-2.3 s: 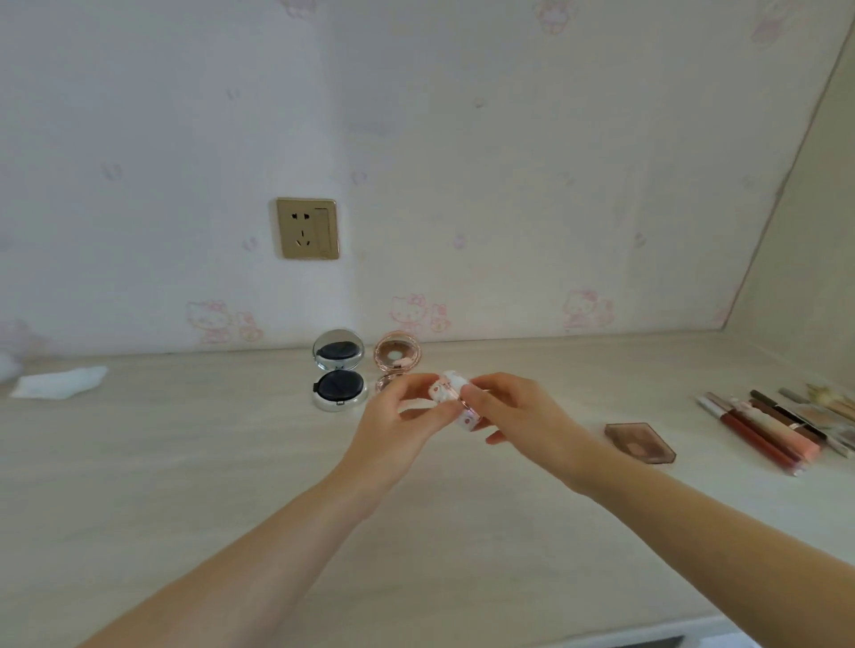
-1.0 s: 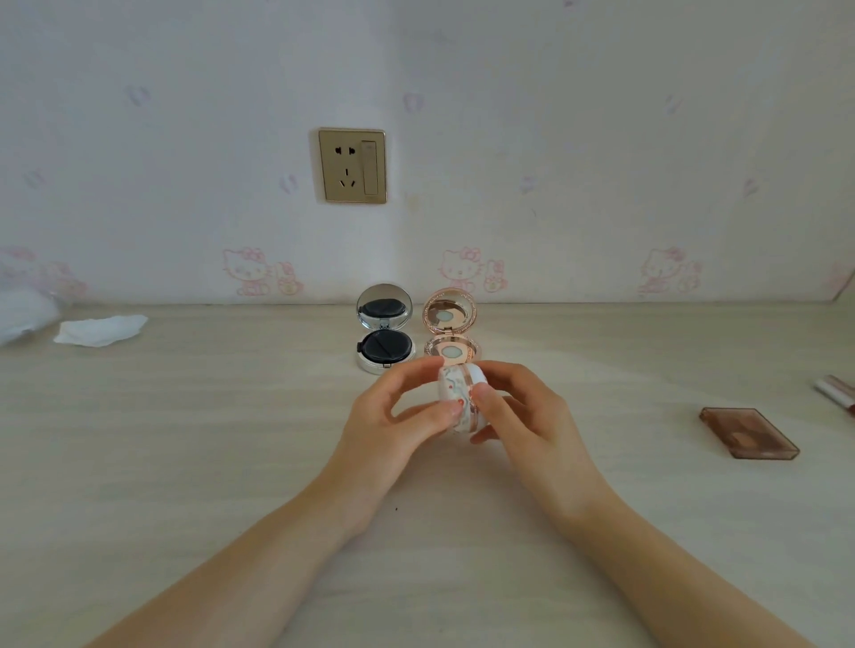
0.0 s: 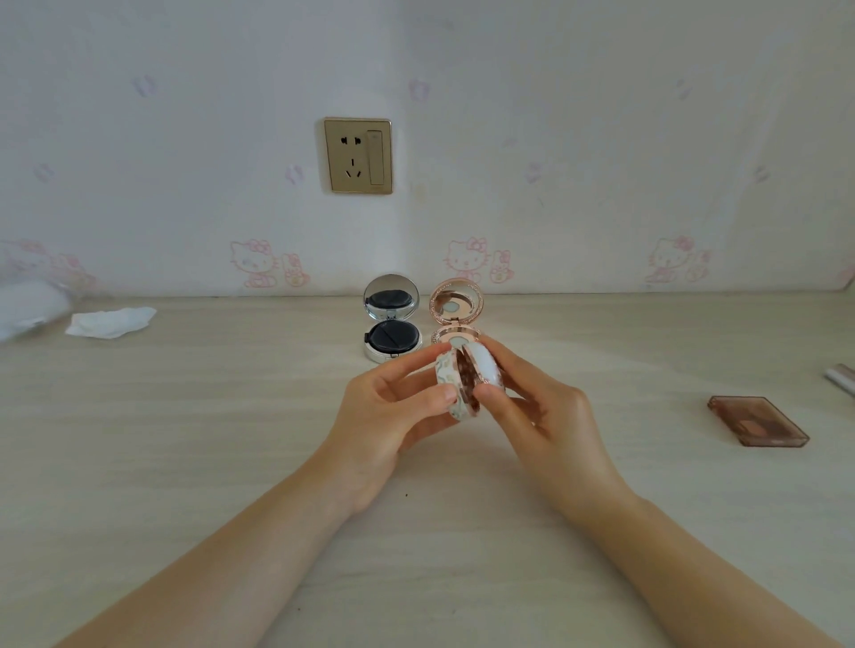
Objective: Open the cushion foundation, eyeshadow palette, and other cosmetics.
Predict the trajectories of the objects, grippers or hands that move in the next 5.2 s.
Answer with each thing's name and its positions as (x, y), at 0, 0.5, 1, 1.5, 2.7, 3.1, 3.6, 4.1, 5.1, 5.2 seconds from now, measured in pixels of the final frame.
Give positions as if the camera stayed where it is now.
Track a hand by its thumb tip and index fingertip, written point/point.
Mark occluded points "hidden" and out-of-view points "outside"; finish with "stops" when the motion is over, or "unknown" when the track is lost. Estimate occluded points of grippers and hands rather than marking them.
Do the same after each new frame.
small white floral compact with rose-gold interior: (466, 378) (475, 391) (485, 425) (488, 426) (489, 419) (491, 414) (543, 369) (535, 337) (516, 327) (518, 328)
left hand: (456, 397)/(456, 348) (487, 423)/(469, 374) (495, 463)/(473, 413) (504, 468)/(471, 419) (511, 469)/(472, 406) (503, 458)/(465, 372) (567, 392)/(533, 331) (553, 344)/(514, 283) (538, 339)/(501, 284) (535, 338)/(499, 281)
right hand: (479, 384)/(470, 335) (480, 385)/(477, 353) (488, 374)/(482, 368) (495, 355)/(483, 368) (515, 423)/(514, 380) (497, 446)/(512, 371) (557, 393)/(559, 332) (550, 353)/(548, 305) (531, 339)/(533, 296) (532, 339)/(538, 301)

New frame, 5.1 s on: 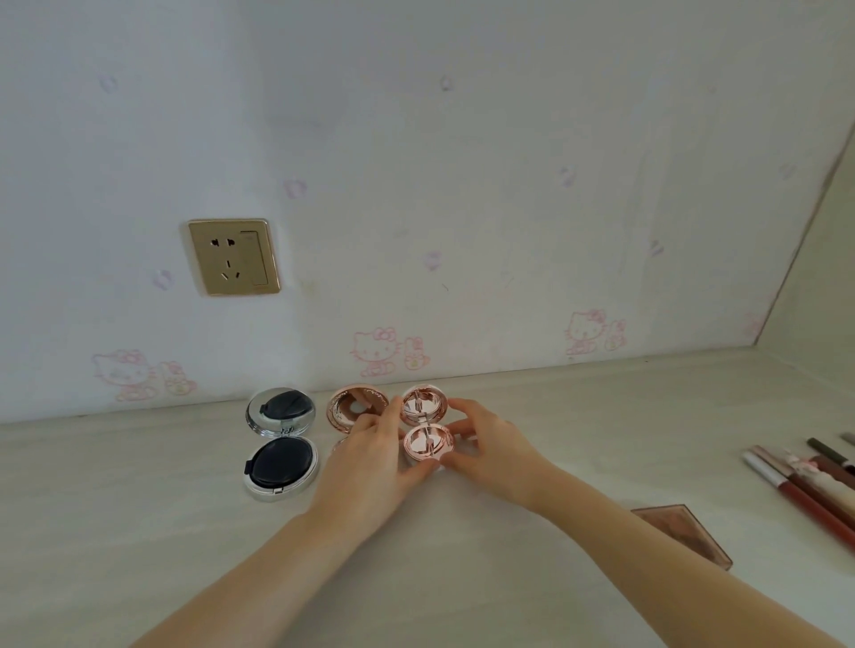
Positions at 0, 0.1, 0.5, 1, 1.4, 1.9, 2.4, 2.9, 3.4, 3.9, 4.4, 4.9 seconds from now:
orange single eyeshadow in clear square case: hidden hidden hidden outside outside outside outside outside outside (803, 433) (588, 427) (372, 469)
left hand: (444, 454)/(404, 386) (440, 453)/(400, 385) (455, 469)/(454, 449) (642, 508)/(624, 468) (703, 546)/(657, 483) (716, 567)/(670, 491) (766, 529)/(718, 467) outside outside (831, 443)/(784, 389) (592, 439)/(576, 391) (371, 481)/(367, 436)
right hand: (439, 449)/(443, 395) (441, 449)/(449, 399) (519, 451)/(514, 408) (729, 502)/(711, 460) (757, 531)/(733, 486) (714, 561)/(688, 487) (827, 506)/(813, 487) outside outside (824, 437)/(793, 403) (596, 437)/(569, 404) (376, 476)/(360, 438)

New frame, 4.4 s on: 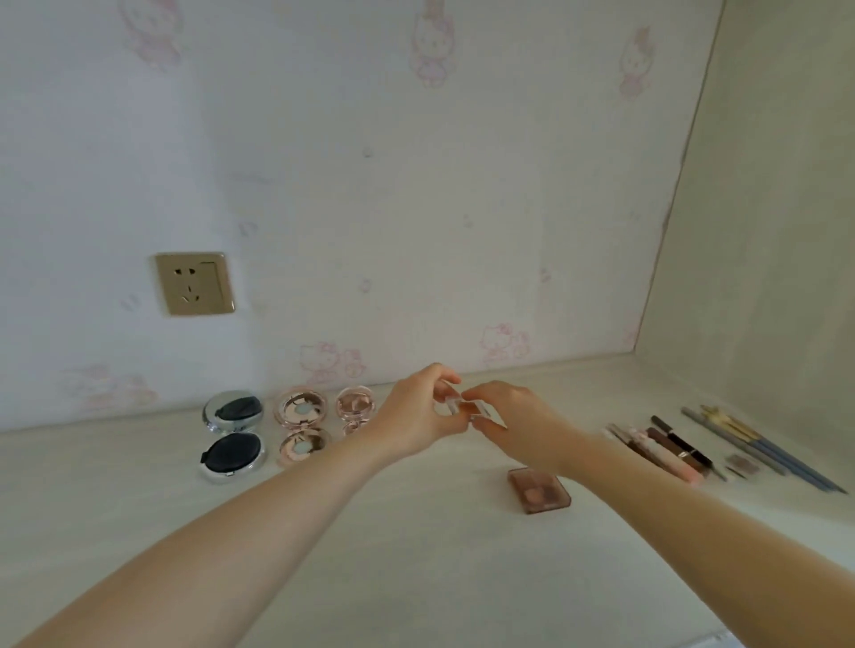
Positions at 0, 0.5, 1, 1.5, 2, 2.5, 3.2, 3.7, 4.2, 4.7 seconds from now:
orange single eyeshadow in clear square case: (468, 406) (307, 443) (262, 453) (242, 441) (239, 443) (256, 458) (227, 495) (213, 523) (217, 522) (209, 525)
left hand: (472, 415)/(463, 382) (304, 454)/(302, 420) (255, 470)/(246, 439) (237, 454)/(225, 425) (240, 460)/(232, 429) (246, 477)/(236, 434) (220, 512)/(203, 465) (187, 542)/(175, 510) (192, 536)/(186, 503) (189, 540)/(187, 502)
right hand: (472, 412)/(458, 391) (307, 448)/(296, 422) (264, 465)/(257, 436) (241, 452)/(233, 432) (247, 447)/(230, 433) (272, 432)/(250, 431) (227, 454)/(223, 467) (213, 475)/(212, 489) (216, 475)/(215, 487) (218, 468)/(220, 484)

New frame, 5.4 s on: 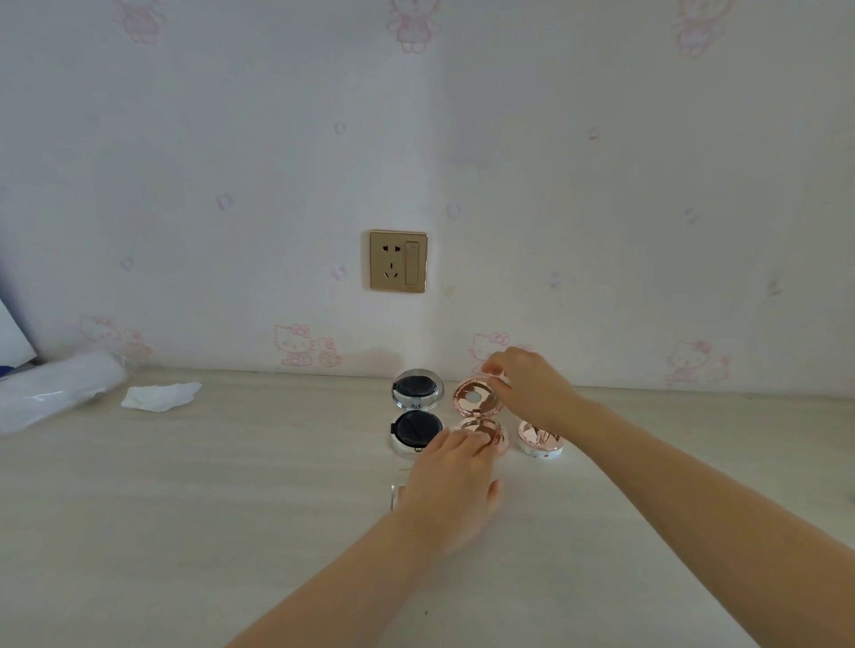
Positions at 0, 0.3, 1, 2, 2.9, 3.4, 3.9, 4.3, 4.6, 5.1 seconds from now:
brown eyeshadow palette with clear lid: (786, 553) (786, 553) (786, 553) (786, 553) (781, 547) (692, 503) (522, 469) (465, 479) (477, 486) (488, 502)
left hand: (502, 493)/(498, 473) (499, 484)/(477, 491) (485, 486)/(474, 496) (655, 510)/(650, 493) (791, 568)/(749, 516) (710, 516)/(665, 461) (513, 455)/(523, 459) (453, 467)/(468, 464) (466, 481)/(490, 471) (480, 494)/(495, 466)
right hand: (489, 374)/(483, 367) (485, 374)/(479, 373) (486, 372)/(480, 381) (730, 453)/(710, 435) (795, 570)/(764, 512) (708, 524)/(688, 487) (537, 484)/(525, 457) (458, 505)/(462, 455) (469, 512)/(477, 450) (481, 510)/(480, 461)

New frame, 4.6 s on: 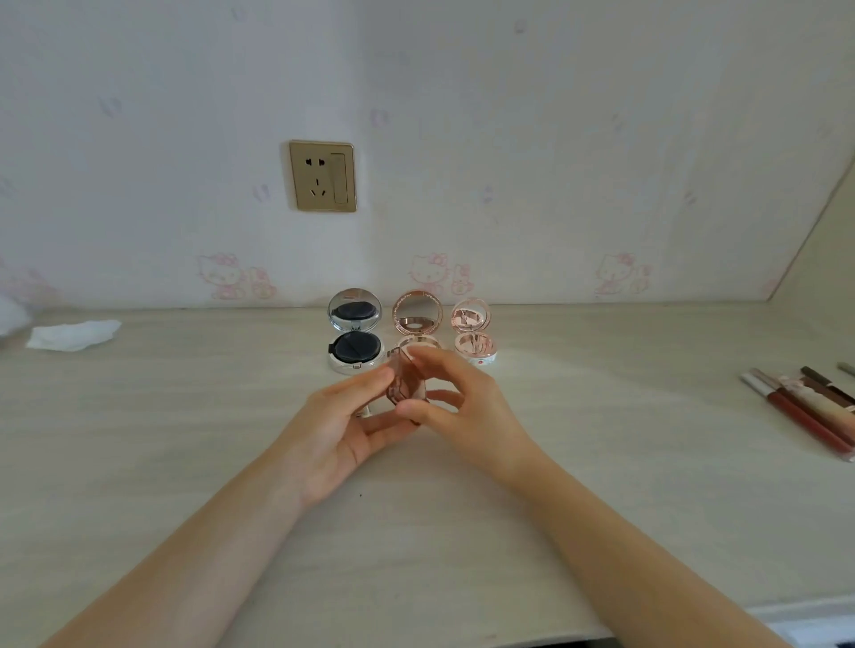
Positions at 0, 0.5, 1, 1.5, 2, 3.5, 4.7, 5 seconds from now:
orange single eyeshadow in clear square case: hidden hidden hidden hidden hidden (350, 406) (431, 398) (430, 399)
brown eyeshadow palette with clear lid: (405, 381) (413, 391) (400, 388) (388, 389) (416, 412) (298, 402) (356, 406) (353, 404)
left hand: (393, 375)/(417, 368) (404, 383)/(422, 363) (393, 371)/(425, 377) (379, 377)/(403, 381) (398, 402)/(421, 387) (285, 381)/(296, 378) (339, 374)/(345, 371) (335, 374)/(341, 372)
right hand: (398, 405)/(405, 350) (404, 396)/(406, 357) (392, 424)/(400, 350) (396, 412)/(399, 350) (451, 358)/(430, 364) (366, 371)/(363, 353) (438, 368)/(430, 364) (437, 370)/(430, 363)

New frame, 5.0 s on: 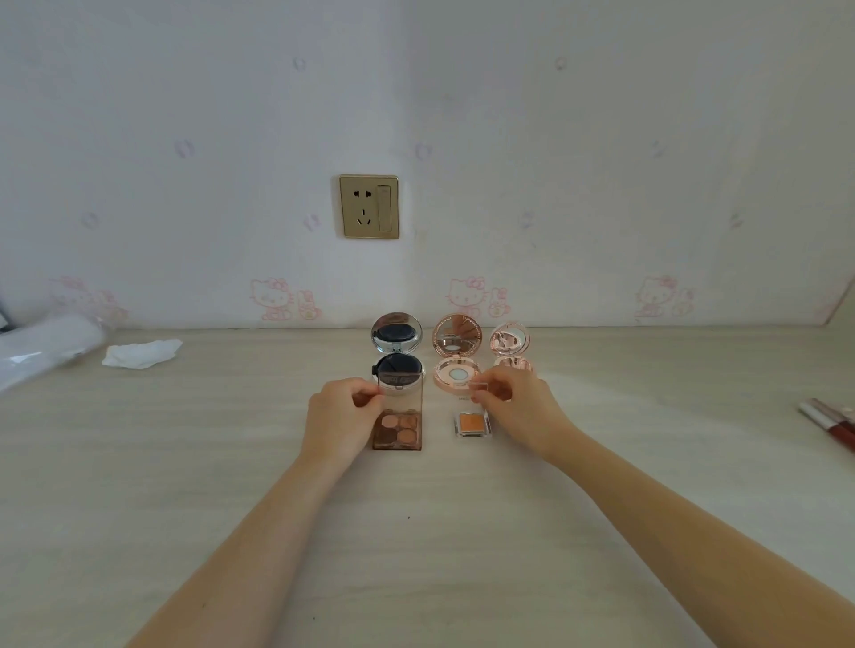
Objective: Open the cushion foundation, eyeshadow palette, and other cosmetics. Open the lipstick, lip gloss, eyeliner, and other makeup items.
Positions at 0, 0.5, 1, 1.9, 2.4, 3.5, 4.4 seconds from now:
mauve single eyeshadow in clear square case: hidden hidden outside outside outside (782, 381) (564, 429)
left hand: (380, 396)/(385, 394) (373, 398)/(367, 366) (577, 425)/(585, 388) outside outside (770, 365)/(783, 381) (561, 427)/(568, 413)
right hand: (478, 393)/(471, 386) (498, 385)/(493, 377) (692, 438)/(672, 403) outside outside (808, 396)/(780, 368) (558, 451)/(563, 405)

